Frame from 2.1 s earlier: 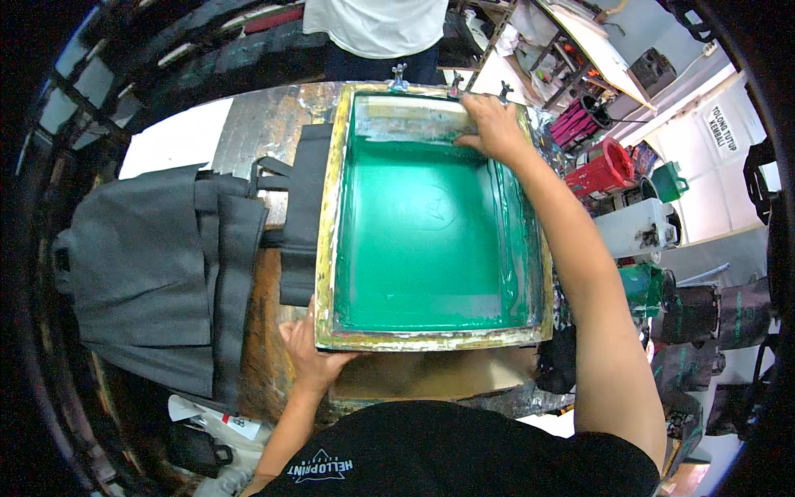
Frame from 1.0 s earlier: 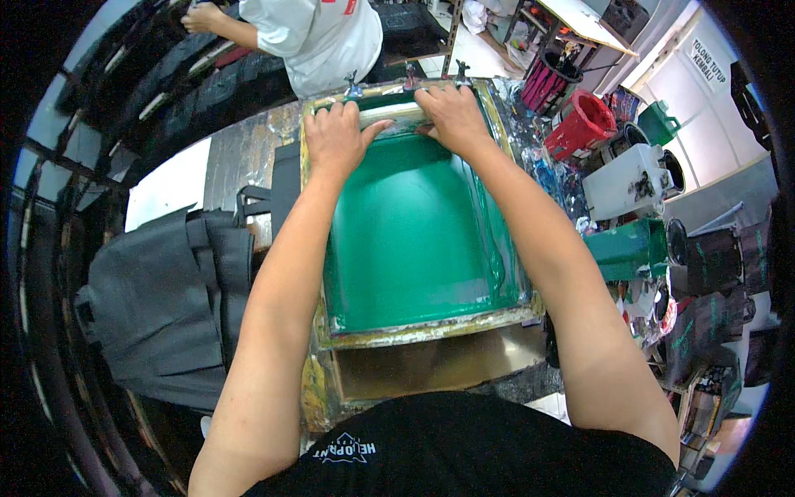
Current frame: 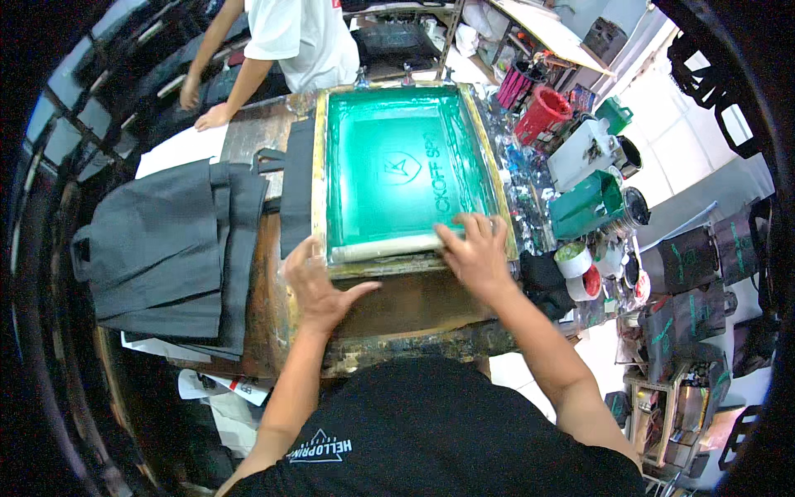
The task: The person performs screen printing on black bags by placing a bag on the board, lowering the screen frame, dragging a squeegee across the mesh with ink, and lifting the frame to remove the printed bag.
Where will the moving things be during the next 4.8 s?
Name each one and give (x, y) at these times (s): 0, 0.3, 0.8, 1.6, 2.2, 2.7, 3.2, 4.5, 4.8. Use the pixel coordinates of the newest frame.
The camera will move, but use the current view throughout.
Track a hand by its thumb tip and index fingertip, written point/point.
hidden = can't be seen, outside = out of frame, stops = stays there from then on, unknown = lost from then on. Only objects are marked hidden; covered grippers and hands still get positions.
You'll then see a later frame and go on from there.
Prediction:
wooden screen printing frame with green mesh: (404, 174) (404, 174) (409, 128) (404, 77) (405, 72) (400, 64) stops
wooden squeegee: (395, 248) (397, 246) (389, 70) (386, 13) (390, 14) (369, 11) (377, 14) (362, 20) (359, 22)
black tote bag: (298, 186) (298, 186) (298, 186) (315, 180) (257, 212) (182, 87) (182, 87) hidden hidden
black tote bag: (155, 248) (155, 248) (155, 248) (155, 248) (155, 248) (155, 248) (155, 245) (367, 177) (393, 172)
left hand: (385, 277)/(345, 230) (347, 283)/(310, 254) (316, 189)/(257, 159) (186, 158)/(190, 138) (146, 197)/(149, 176) (201, 293)/(172, 266) (217, 304)/(197, 286) (446, 276)/(438, 222) (471, 270)/(459, 219)
right hand: (447, 248)/(440, 220) (447, 255)/(437, 229) (431, 70)/(460, 41) outside/(464, 13) outside/(469, 17) outside/(471, 12) (431, 2)/(476, 10) outside/(467, 8) outside/(452, 3)

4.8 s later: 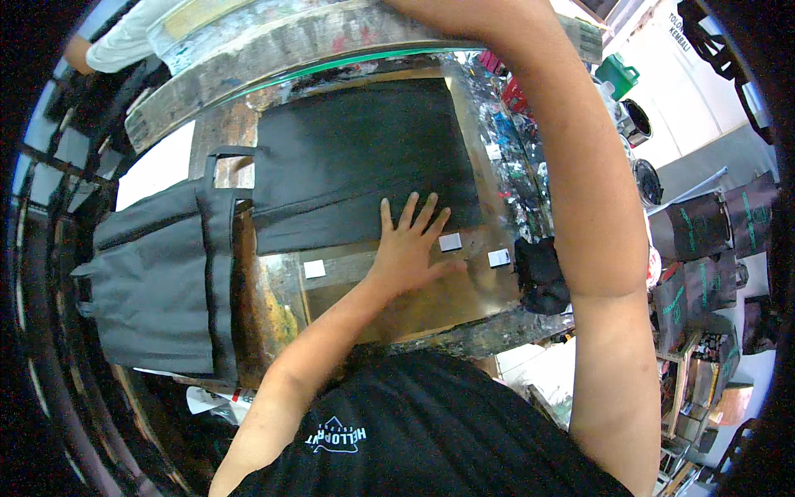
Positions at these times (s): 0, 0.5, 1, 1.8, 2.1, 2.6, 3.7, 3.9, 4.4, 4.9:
wooden screen printing frame with green mesh: (348, 43) (349, 51) (344, 47) (347, 55) (351, 128) (364, 163) (370, 173) (370, 166) stops
wooden squeegee: (255, 21) (256, 22) (257, 22) (273, 22) (308, 75) (368, 201) (350, 88) (349, 76) (351, 71) (359, 107)
black tote bag: (366, 164) (358, 170) (379, 168) (382, 167) (249, 174) stops
left hand: (461, 267)/(444, 209) (426, 248)/(407, 201) (458, 255)/(433, 203) (443, 260)/(425, 230) (303, 208)/(259, 176) (331, 278)/(285, 248) (344, 305)/(285, 261) (340, 301)/(286, 261) (348, 82)/(310, 58) (353, 115)/(317, 114)
right hand: outside outside outside outside (352, 58)/(403, 15) (422, 215)/(411, 174) (395, 94)/(383, 58) (385, 79)/(374, 45) (384, 82)/(377, 56) (390, 117)/(389, 90)

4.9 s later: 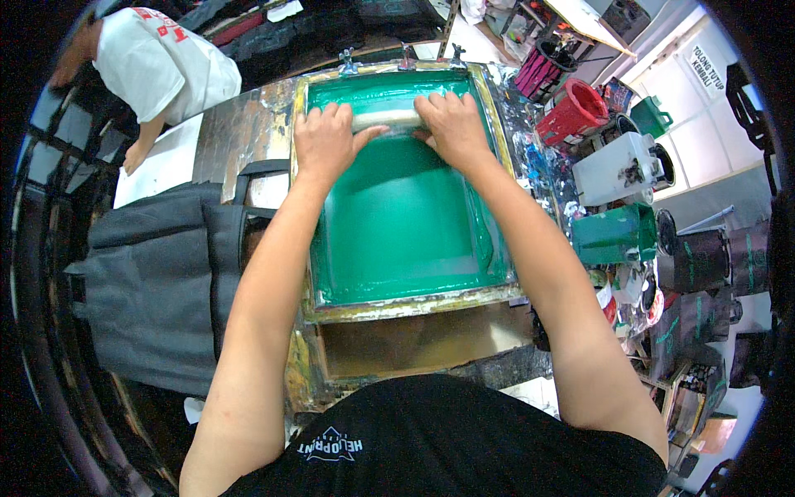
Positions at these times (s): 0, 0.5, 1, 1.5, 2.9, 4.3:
wooden screen printing frame with green mesh: (405, 193) (405, 193) (404, 186) (409, 178) (408, 56) (417, 63)
wooden squeegee: (388, 122) (405, 274) (408, 284) (393, 268) outside (364, 7)
black tote bag: (267, 174) (267, 174) (267, 174) (267, 174) (221, 213) hidden
left hand: (382, 130)/(341, 124) (403, 280)/(359, 276) (337, 311)/(297, 281) (315, 304)/(258, 264) (102, 238)/(102, 219) (404, 313)/(396, 294)
right hand: (419, 135)/(422, 107) (457, 264)/(449, 252) (447, 293)/(440, 272) (451, 274)/(458, 231) outside (425, 1)/outside

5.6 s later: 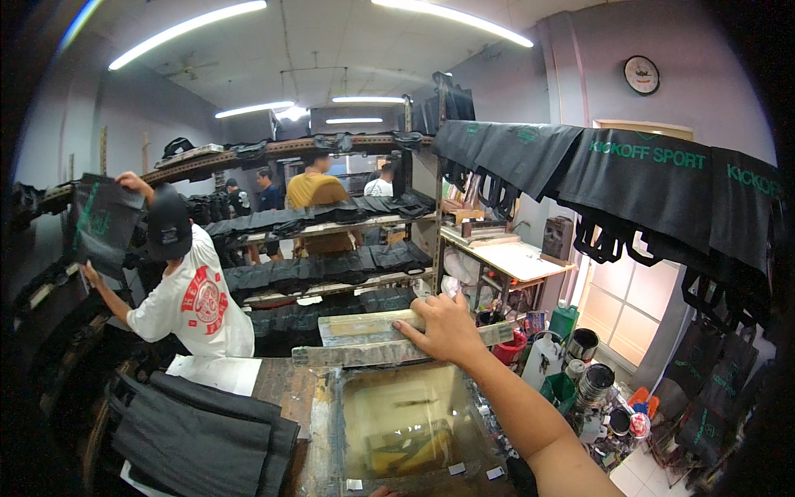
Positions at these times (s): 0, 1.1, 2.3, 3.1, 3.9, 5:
wooden squeegee: (379, 329) (379, 328) (378, 324) (376, 319) (372, 315) (371, 309)
black tote bag: (196, 437) (196, 437) (196, 437) (196, 437) (202, 447) (379, 467)
left hand: outside/(403, 495) outside/(408, 494) outside/(407, 495) (346, 493)/(331, 483) (246, 481)/(239, 482) (442, 452)/(422, 435)
right hand: (398, 325)/(420, 316) (398, 324)/(420, 315) (397, 323)/(418, 312) (398, 317)/(421, 306) (395, 311)/(416, 301) (393, 300)/(419, 299)

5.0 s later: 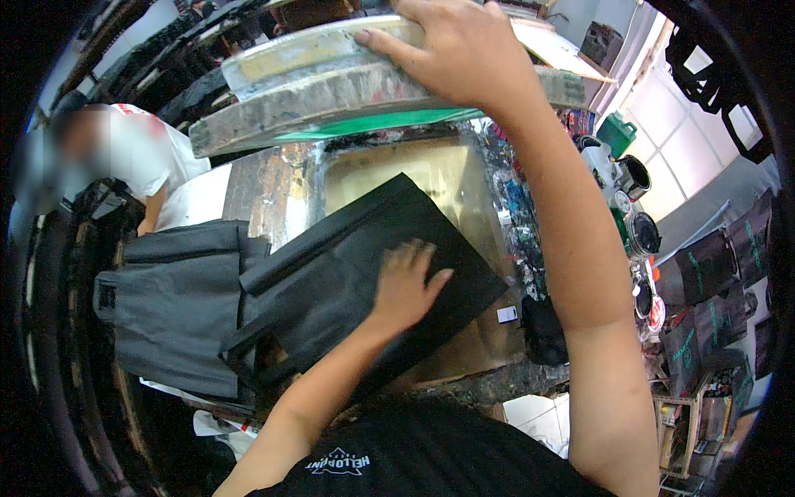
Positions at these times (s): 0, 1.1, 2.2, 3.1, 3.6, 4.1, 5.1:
wooden screen printing frame with green mesh: (385, 102) (386, 110) (386, 191) (398, 218) (398, 226) (399, 223) (392, 221)
wooden squeegee: (329, 56) (311, 64) (369, 177) (399, 252) (382, 149) (372, 131) (382, 165)
black tote bag: (366, 292) (405, 231) (287, 232) stops
left hand: (446, 272)/(423, 243) (445, 249)/(417, 201) (301, 259)/(255, 214) (361, 339)/(312, 301) (359, 347)/(311, 307) (354, 332)/(310, 291) (376, 174)/(348, 171)
right hand: (367, 34)/(421, 38) (356, 15)/(415, 35) (412, 192)/(439, 151) (445, 267)/(438, 233) (415, 161)/(408, 126) (406, 139)/(401, 111) (417, 177)/(407, 153)

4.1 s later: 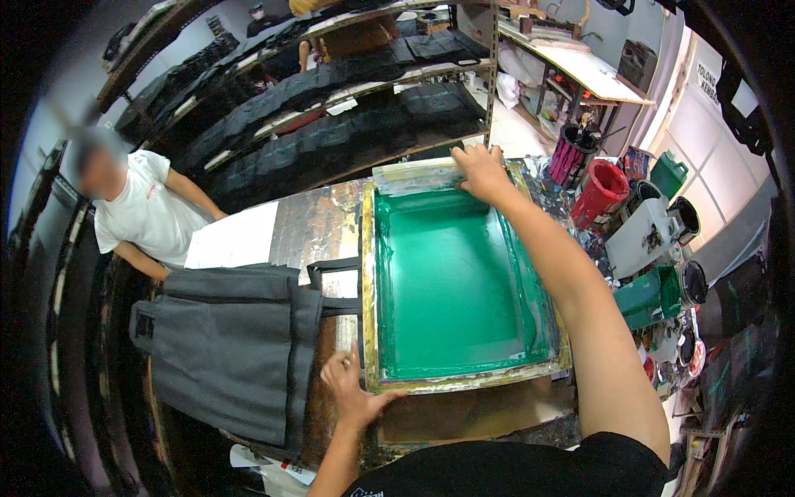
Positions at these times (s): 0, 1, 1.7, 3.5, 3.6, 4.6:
wooden screen printing frame with green mesh: (457, 280) (452, 280) (452, 280) (453, 216) (453, 215) (454, 207)
wooden squeegee: (426, 175) (439, 215) (462, 331) (405, 180) (405, 179) (413, 177)
black tote bag: (340, 286) (340, 286) (340, 286) (461, 294) (461, 295) (301, 319)
left hand: (408, 387)/(364, 345) (433, 225)/(404, 220) (458, 346)/(427, 340) (377, 333)/(357, 309) (375, 329)/(359, 306) (200, 300)/(194, 290)
right hand: (461, 184)/(456, 154) (474, 226)/(465, 202) (507, 342)/(497, 318) (453, 166)/(506, 157) stops

